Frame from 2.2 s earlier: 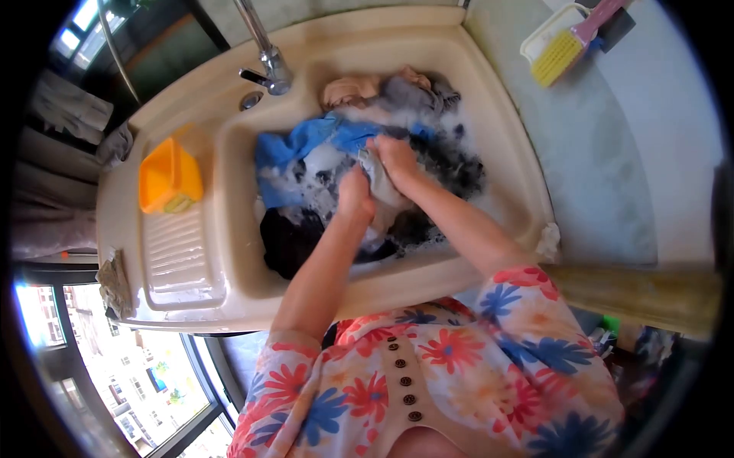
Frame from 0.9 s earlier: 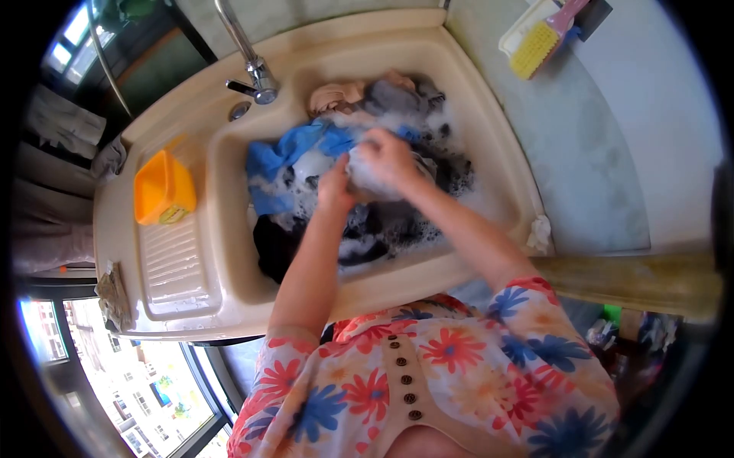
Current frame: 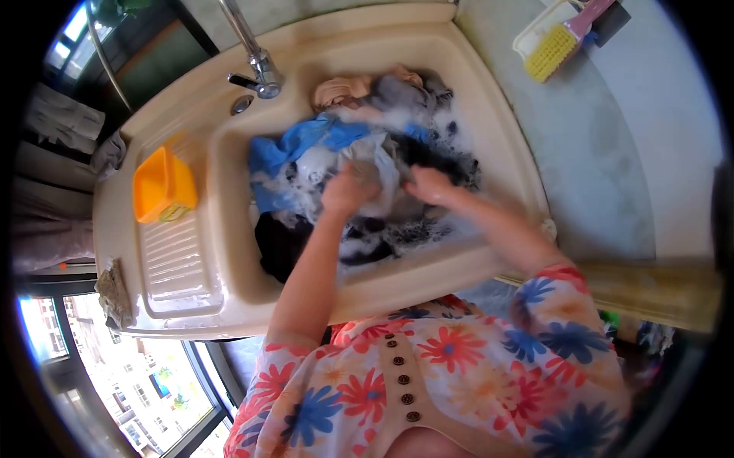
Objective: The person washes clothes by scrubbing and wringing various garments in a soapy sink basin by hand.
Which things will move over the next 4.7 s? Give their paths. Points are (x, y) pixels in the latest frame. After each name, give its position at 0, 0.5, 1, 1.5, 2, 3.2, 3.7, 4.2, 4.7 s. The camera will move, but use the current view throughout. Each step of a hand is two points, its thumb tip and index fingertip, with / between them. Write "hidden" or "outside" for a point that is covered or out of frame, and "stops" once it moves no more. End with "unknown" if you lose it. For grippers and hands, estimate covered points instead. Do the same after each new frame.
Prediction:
light grey garment: (382, 177) (385, 179) (384, 203) (376, 186) (383, 205) (401, 167) (382, 180) (396, 198) (393, 164)
left hand: (365, 180)/(350, 176) (372, 174)/(376, 171) (353, 188)/(342, 189) (342, 174)/(346, 179) (355, 214)/(349, 189) (328, 173)/(324, 172) (326, 173)/(325, 175) (352, 223)/(343, 213) (390, 148)/(403, 154)
right hand: (408, 179)/(418, 176) (353, 193)/(356, 190) (391, 184)/(401, 181) (394, 153)/(399, 156) (410, 188)/(420, 179) (461, 130)/(456, 132) (428, 157)/(430, 153) (440, 188)/(442, 182) (399, 159)/(404, 161)

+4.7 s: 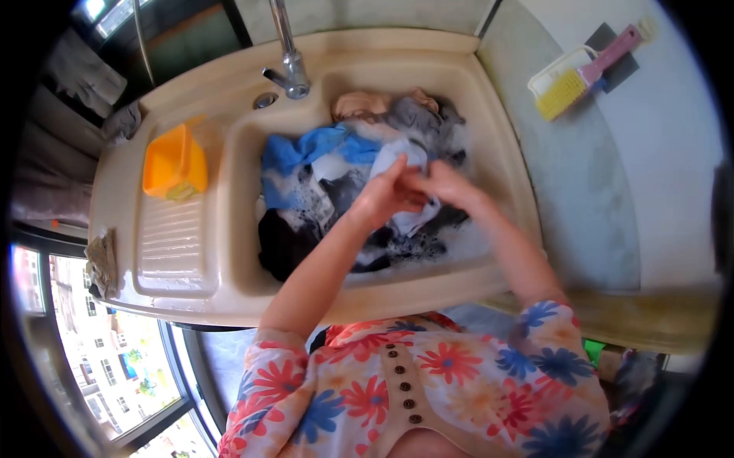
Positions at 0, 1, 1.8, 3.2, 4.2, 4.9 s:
light grey garment: (404, 181) (396, 189) (387, 205) (385, 205) (375, 192) (381, 213)
left hand: (403, 165)/(413, 172) (368, 172)/(372, 175) (371, 180)/(380, 181) (375, 170)/(382, 173) (357, 178)/(373, 179) (375, 192)/(371, 184)
right hand: (411, 176)/(413, 180) (415, 179)/(421, 181) (369, 168)/(380, 172) (385, 171)/(394, 172) (355, 184)/(365, 181) (400, 212)/(406, 202)

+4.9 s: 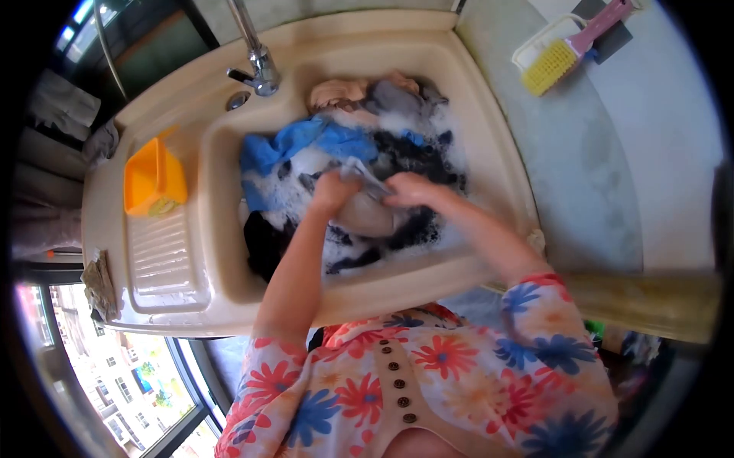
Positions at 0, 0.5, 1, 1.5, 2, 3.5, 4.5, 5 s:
light grey garment: (367, 204) (384, 148) (377, 187) (353, 184) (383, 197) (366, 121) (379, 168) (378, 184)
left hand: (358, 183)/(353, 175) (369, 149)/(367, 137) (356, 176)/(351, 169) (347, 173)/(359, 168) (363, 185)/(358, 180) (384, 192)/(387, 152) (394, 170)/(390, 156) (384, 177)/(417, 184)
right hand: (387, 201)/(392, 190) (386, 133)/(389, 143) (390, 193)/(393, 186) (344, 174)/(353, 162) (399, 186)/(404, 180) (370, 85)/(361, 81) (367, 131)/(371, 120) (397, 120)/(367, 110)

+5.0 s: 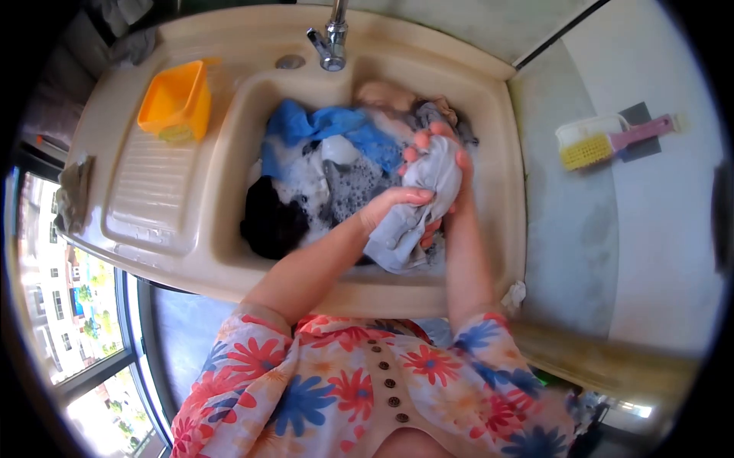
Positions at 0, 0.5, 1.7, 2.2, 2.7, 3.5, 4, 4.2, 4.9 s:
light grey garment: (419, 197) (402, 168) (416, 156) (401, 165) (412, 207) (275, 178) (72, 196) (77, 189) (79, 194)
left hand: (429, 192)/(448, 209) (415, 195)/(394, 182) (413, 199)/(402, 178) (384, 138)/(393, 138) (428, 210)/(430, 206) (218, 141)/(228, 141) (80, 213)/(78, 210) (76, 211)/(72, 206) (374, 193)/(389, 173)
right hand: (460, 148)/(434, 128) (399, 139)/(406, 137) (431, 126)/(439, 123) (421, 153)/(429, 150) (396, 195)/(382, 188) (390, 201)/(385, 189) (348, 198)/(348, 193) (410, 192)/(417, 180) (438, 151)/(442, 131)

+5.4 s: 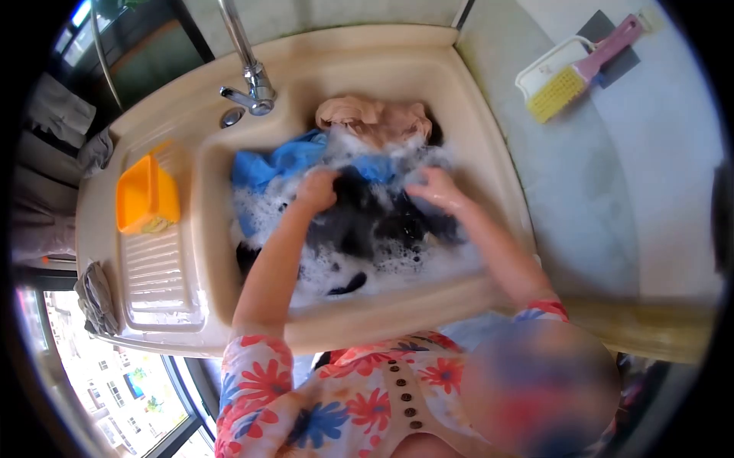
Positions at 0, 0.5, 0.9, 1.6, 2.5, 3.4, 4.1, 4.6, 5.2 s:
grey garment with dark trim: (390, 195) (395, 160) (392, 197) (356, 215) (358, 222) (362, 206) (363, 173) (348, 164) (330, 214)
left hand: (335, 194)/(341, 174) (336, 173)/(338, 158) (380, 217)/(380, 201) (338, 187)/(320, 185) (331, 186)/(341, 181) (345, 175)/(353, 183) (332, 129)/(340, 135) (254, 125)/(261, 108) (283, 151)/(293, 143)
right hand: (413, 187)/(415, 171) (445, 117)/(438, 108) (403, 189)/(402, 172) (330, 190)/(332, 188) (329, 179)/(336, 185) (367, 182)/(375, 183) (398, 186)/(405, 172) (459, 126)/(445, 96) (400, 237)/(377, 223)

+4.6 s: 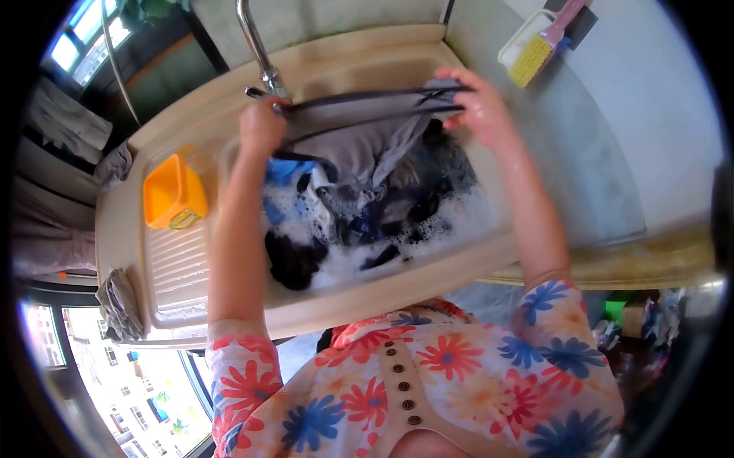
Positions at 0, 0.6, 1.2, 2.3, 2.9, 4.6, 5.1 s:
grey garment with dark trim: (365, 140) (354, 185) (371, 177) (381, 161) (340, 133) hidden (374, 198)
left hand: (278, 117)/(282, 103) (306, 136)/(314, 130) (366, 149)/(372, 118) (367, 118)/(375, 121) (226, 87)/(241, 84) unknown
right hand: (454, 96)/(439, 74) (417, 203)/(396, 194) (388, 121)/(372, 136) (376, 100)/(364, 119) (439, 117)/(447, 95) unknown

